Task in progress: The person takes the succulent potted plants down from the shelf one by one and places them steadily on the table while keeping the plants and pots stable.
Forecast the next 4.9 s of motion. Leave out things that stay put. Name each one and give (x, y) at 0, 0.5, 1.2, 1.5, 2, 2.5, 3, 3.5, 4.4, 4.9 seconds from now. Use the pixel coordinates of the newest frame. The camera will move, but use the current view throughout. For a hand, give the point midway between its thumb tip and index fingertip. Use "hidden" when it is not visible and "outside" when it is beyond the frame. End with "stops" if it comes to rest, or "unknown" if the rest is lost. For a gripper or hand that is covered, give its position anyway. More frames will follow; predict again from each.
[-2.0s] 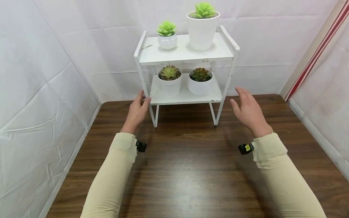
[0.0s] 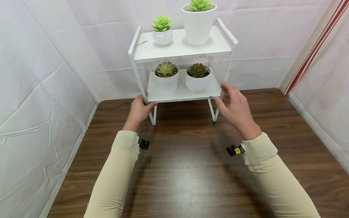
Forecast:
round white pot with reddish dark green succulent: (198, 78) (198, 78) (198, 78) (198, 78) (198, 78) (198, 77) (198, 77) (198, 77) (197, 82) (199, 85)
right hand: (218, 91) (213, 89) (206, 84) (205, 82) (204, 80) (200, 77) (199, 76) (199, 75) (200, 80) (201, 83)

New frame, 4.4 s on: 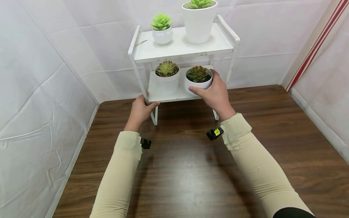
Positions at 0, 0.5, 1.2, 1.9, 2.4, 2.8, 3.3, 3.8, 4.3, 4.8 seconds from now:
round white pot with reddish dark green succulent: (198, 81) (200, 84) (202, 92) (207, 98) (212, 102) (215, 104) (218, 106) (225, 109) (234, 109) (237, 109)
right hand: (201, 79) (202, 82) (204, 90) (209, 96) (213, 99) (217, 101) (220, 104) (227, 107) (235, 108) (238, 107)

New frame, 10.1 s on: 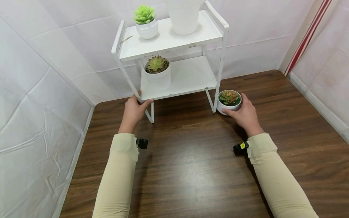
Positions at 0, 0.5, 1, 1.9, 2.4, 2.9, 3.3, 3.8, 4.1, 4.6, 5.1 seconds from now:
right hand: (232, 101) (233, 99) (231, 96) (225, 94) (218, 94) (212, 93) (207, 90) (202, 86) (199, 85) (193, 82) (187, 81)

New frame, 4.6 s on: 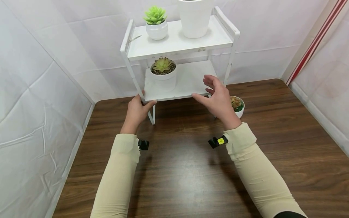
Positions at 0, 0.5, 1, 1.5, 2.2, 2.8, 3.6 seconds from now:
right hand: (199, 86) (193, 84) (189, 81) (186, 79) (181, 77) (175, 75) (170, 71)

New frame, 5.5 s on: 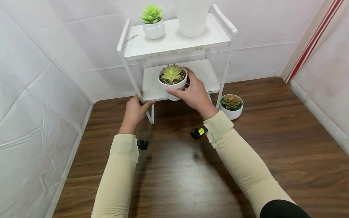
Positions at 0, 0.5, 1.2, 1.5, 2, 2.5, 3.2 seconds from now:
tapered white pot with pale green succulent and pebbles: (173, 82) (179, 87) (193, 91) (200, 94) (212, 100) (219, 105) (227, 113)
right hand: (176, 79) (181, 84) (194, 90) (202, 93) (213, 98) (220, 105) (230, 112)

